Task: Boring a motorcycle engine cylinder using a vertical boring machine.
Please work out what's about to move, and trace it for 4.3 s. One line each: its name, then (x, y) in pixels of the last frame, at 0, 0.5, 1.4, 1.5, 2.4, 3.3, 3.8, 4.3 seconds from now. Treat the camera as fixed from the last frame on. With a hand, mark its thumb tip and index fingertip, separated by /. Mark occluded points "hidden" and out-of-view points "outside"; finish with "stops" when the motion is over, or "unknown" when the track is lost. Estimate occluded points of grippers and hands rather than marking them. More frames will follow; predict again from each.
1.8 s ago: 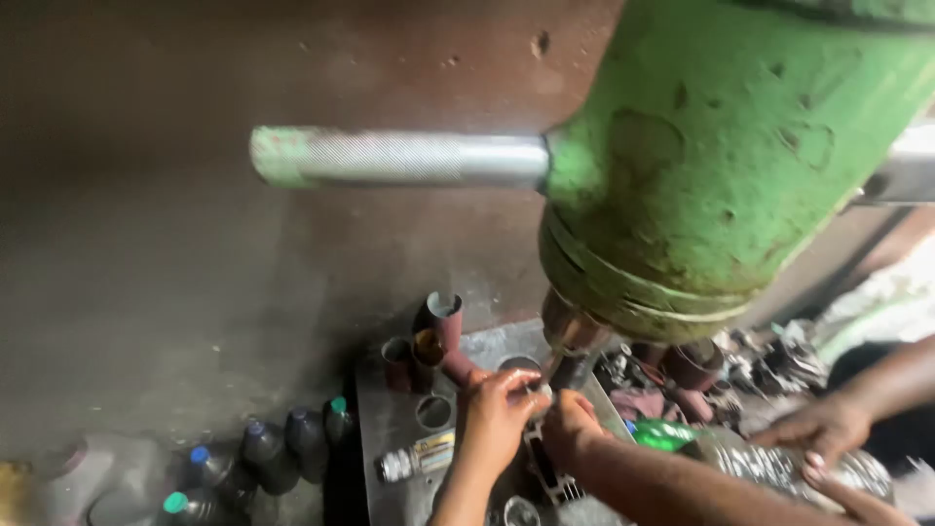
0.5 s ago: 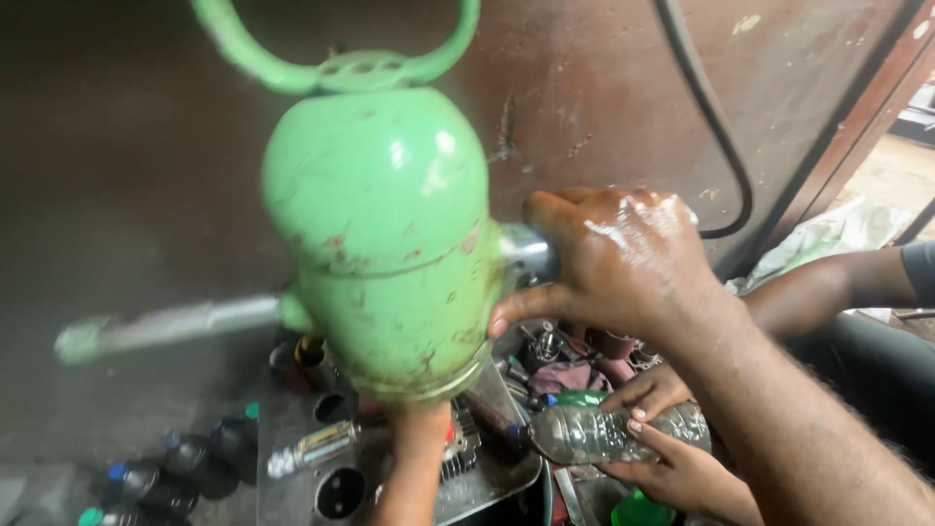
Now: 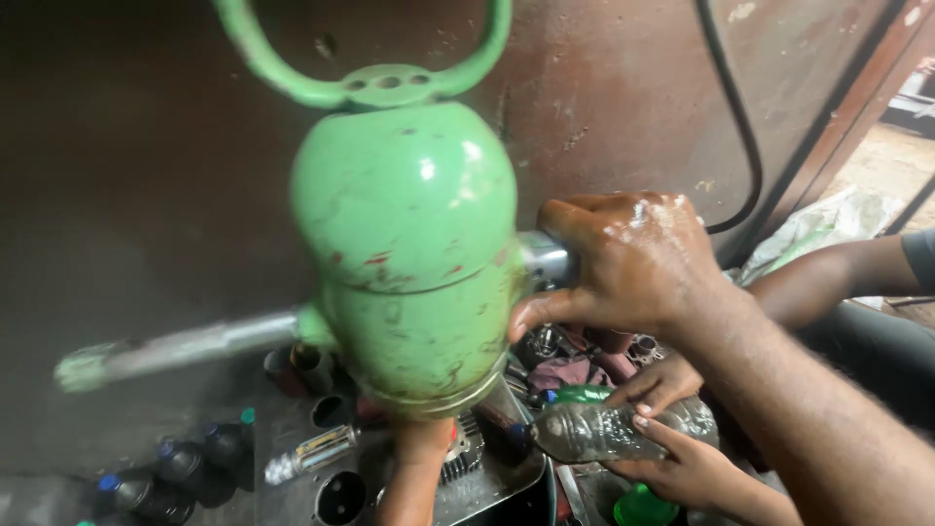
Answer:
green boring machine with side handles: (409, 263) (452, 243) (438, 224) (438, 226) (441, 265) (452, 296) (447, 283) (438, 232)
left hand: (479, 363)/(433, 325) (279, 315)/(273, 276) (291, 327)/(273, 303) (293, 327)/(274, 302) (309, 359)/(280, 340) (313, 385)/(292, 372) (319, 385)/(274, 367) (300, 367)/(264, 340)
right hand: (509, 337)/(559, 243) (562, 336)/(589, 228) (582, 252)/(576, 209) (578, 249)/(568, 207) (577, 273)/(574, 235) (581, 284)/(573, 247) (583, 279)/(571, 246) (573, 246)/(564, 210)

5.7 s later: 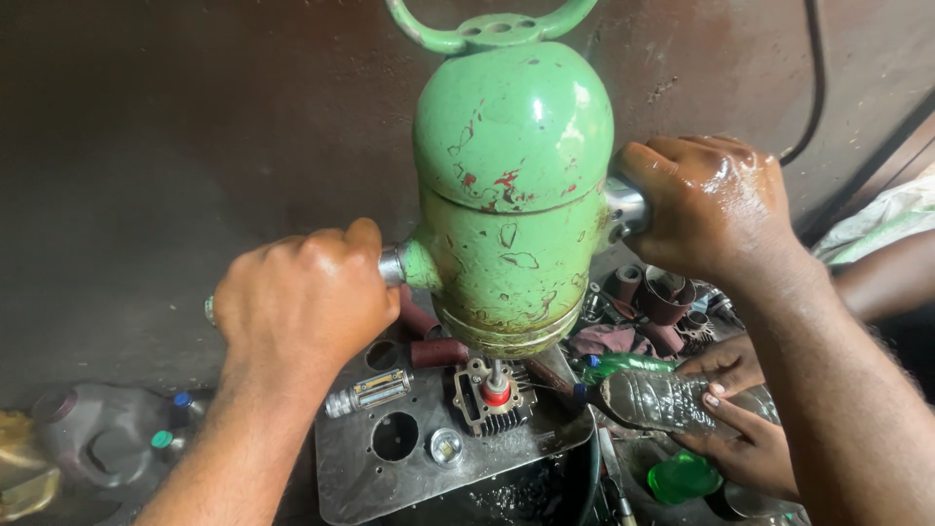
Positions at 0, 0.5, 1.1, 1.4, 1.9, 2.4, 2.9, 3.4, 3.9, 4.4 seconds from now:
green boring machine with side handles: (511, 202) (529, 223) (528, 193) (535, 160) (490, 183) (496, 221) (505, 231) (516, 181) (512, 187) (503, 226)
left hand: (368, 270)/(351, 269) (394, 291)/(381, 288) (394, 287)/(370, 268) (377, 273)/(353, 251) (339, 257)/(324, 235) (352, 275)/(342, 262) (387, 296)/(363, 288) (366, 263)/(348, 247) (358, 258)/(335, 238) (356, 282)/(343, 281)
right hand: (647, 207)/(640, 180) (651, 221)/(646, 193) (656, 210)/(660, 181) (675, 190)/(669, 147) (656, 221)/(651, 180) (651, 239)/(644, 201) (636, 221)/(625, 194) (663, 200)/(655, 173) (654, 200)/(645, 163) (640, 233)/(635, 197)

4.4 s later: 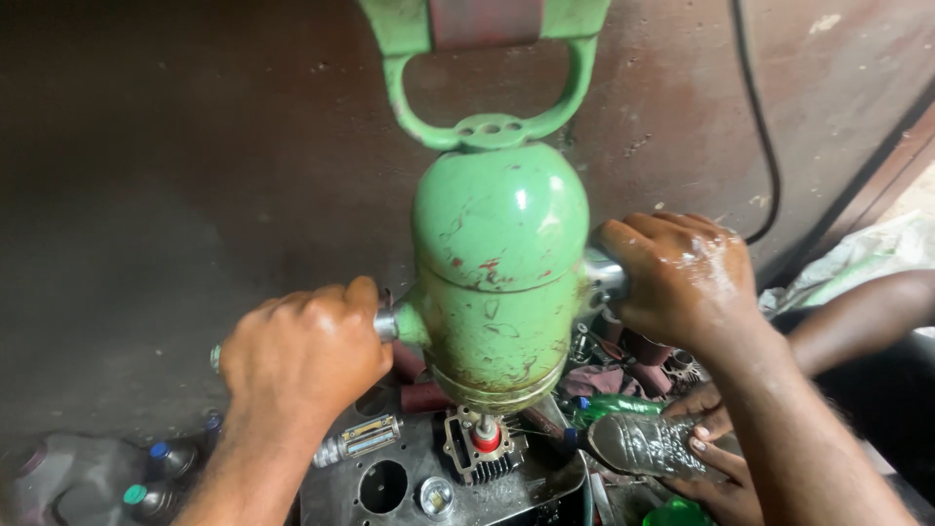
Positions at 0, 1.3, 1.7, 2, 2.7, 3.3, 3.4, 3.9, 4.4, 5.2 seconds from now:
green boring machine with side handles: (497, 275) (493, 227) (485, 270) (501, 284) (519, 277) (499, 280) (494, 282) (510, 310) (533, 238) (511, 278)
left hand: (361, 325)/(350, 324) (356, 290)/(344, 273) (352, 323)/(341, 313) (371, 314)/(355, 325) (378, 344)/(355, 325) (358, 309)/(353, 299) (354, 309)/(352, 302) (389, 340)/(374, 322) (387, 298)/(370, 266) (367, 309)/(365, 307)
right hand: (619, 281)/(615, 249) (626, 239)/(625, 212) (617, 277)/(613, 249) (627, 295)/(620, 256) (649, 275)/(646, 248) (636, 299)/(621, 248) (635, 299)/(621, 251) (620, 297)/(615, 268) (667, 252)/(664, 224) (641, 287)/(637, 253)

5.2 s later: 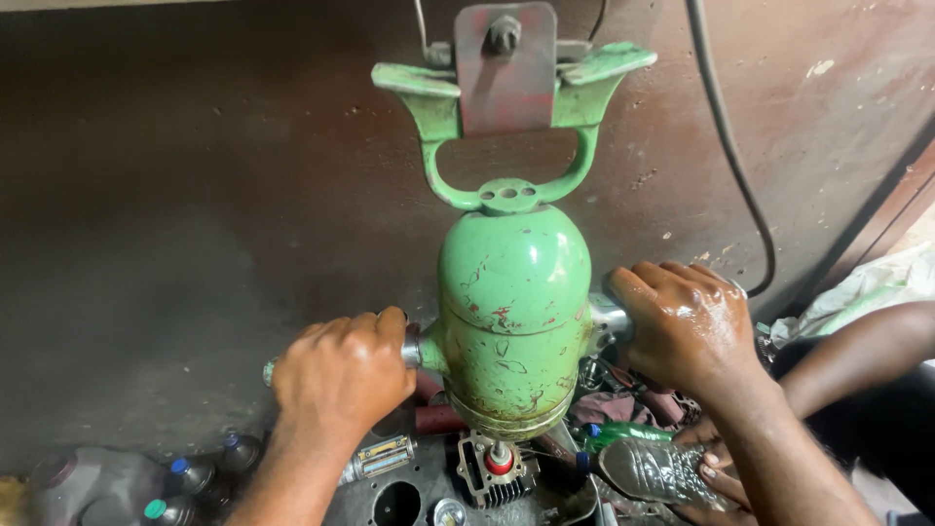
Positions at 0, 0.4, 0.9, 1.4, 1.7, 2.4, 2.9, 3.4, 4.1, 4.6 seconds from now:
green boring machine with side handles: (513, 319) (521, 331) (540, 260) (523, 291) (514, 319) (531, 278) (506, 282) (516, 318) (529, 262) (506, 305)
left hand: (383, 345)/(382, 344) (401, 372)/(393, 348) (405, 322)/(395, 304) (394, 334)/(386, 328) (389, 354)/(385, 350) (402, 344)/(391, 334) (383, 333)/(388, 314) (409, 374)/(397, 368) (403, 334)/(389, 312) (397, 347)/(383, 331)
right hand: (632, 327)/(627, 296) (623, 319)/(606, 287) (650, 279)/(644, 254) (636, 298)/(624, 269) (631, 321)/(621, 295) (644, 288)/(614, 247) (642, 305)/(629, 274) (619, 306)/(613, 286) (641, 281)/(639, 259) (624, 318)/(627, 295)

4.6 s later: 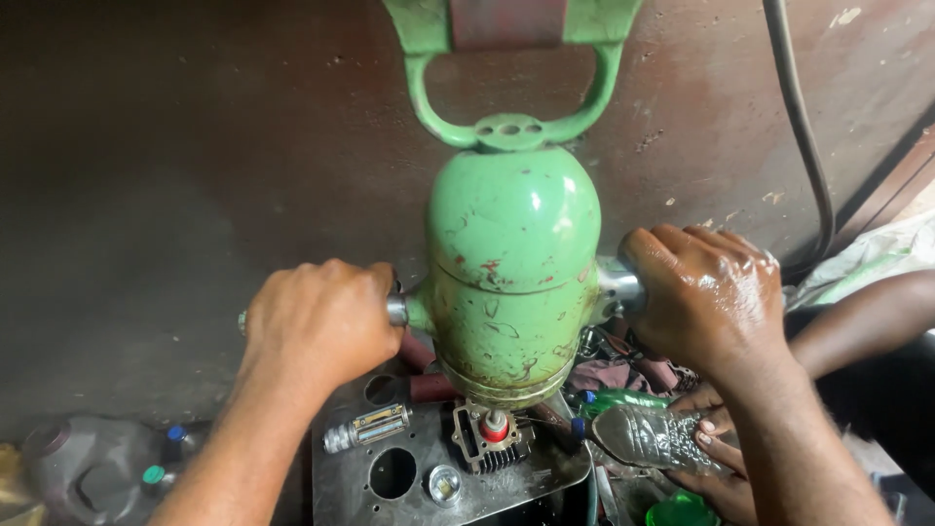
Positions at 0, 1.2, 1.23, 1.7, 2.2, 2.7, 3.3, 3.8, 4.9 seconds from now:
green boring machine with side handles: (510, 275) (515, 234) (513, 237) (514, 278) (536, 239) (504, 260) (530, 314) (551, 267) (543, 281)
left hand: (386, 321)/(371, 302) (385, 296)/(378, 270) (383, 298)/(379, 273) (408, 337)/(391, 320) (397, 314)/(387, 294) (375, 289)/(377, 255) (396, 355)/(388, 346) (383, 320)/(370, 279) (394, 328)/(381, 300)
right hand: (643, 291)/(647, 264) (651, 248)/(651, 228) (651, 257)/(651, 234) (638, 278)/(633, 254) (648, 253)/(646, 222) (649, 276)/(645, 240) (650, 305)/(644, 268) (714, 278)/(720, 247) (685, 284)/(687, 257)

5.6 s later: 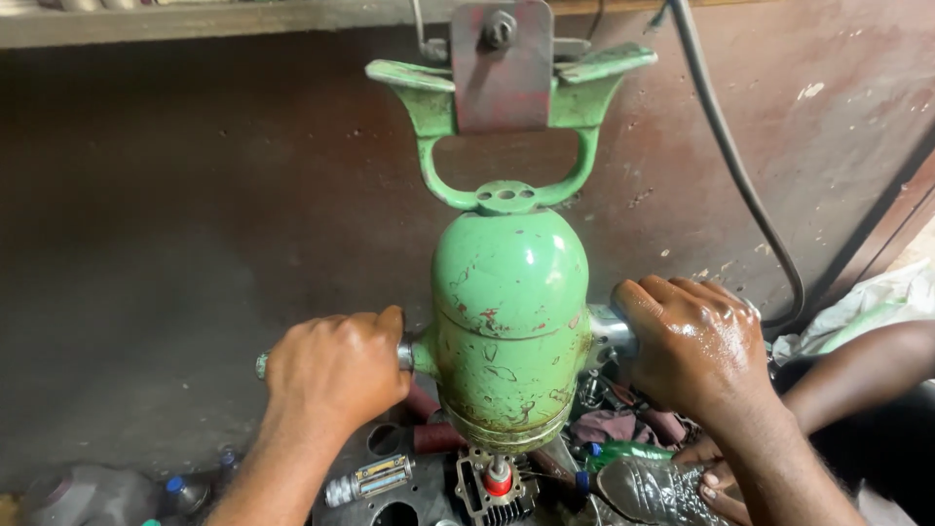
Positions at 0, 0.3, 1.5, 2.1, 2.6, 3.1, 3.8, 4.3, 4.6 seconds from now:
green boring machine with side handles: (507, 324) (519, 348) (537, 304) (545, 309) (551, 319) (537, 299) (520, 312) (528, 295) (528, 290)
left hand: (396, 372)/(379, 339) (397, 380)/(388, 376) (412, 361)/(414, 366) (423, 346)/(424, 358) (427, 350)/(426, 362) (430, 341)/(427, 350) (394, 355)/(391, 352) (405, 357)/(400, 357) (401, 349)/(397, 352)
right hand: (637, 350)/(635, 309) (632, 338)/(627, 311) (470, 517)/(471, 506) (497, 485)/(493, 471) (497, 493)/(499, 479) (492, 455)/(481, 432) (625, 353)/(606, 265) (634, 302)/(629, 269) (635, 300)/(633, 268)

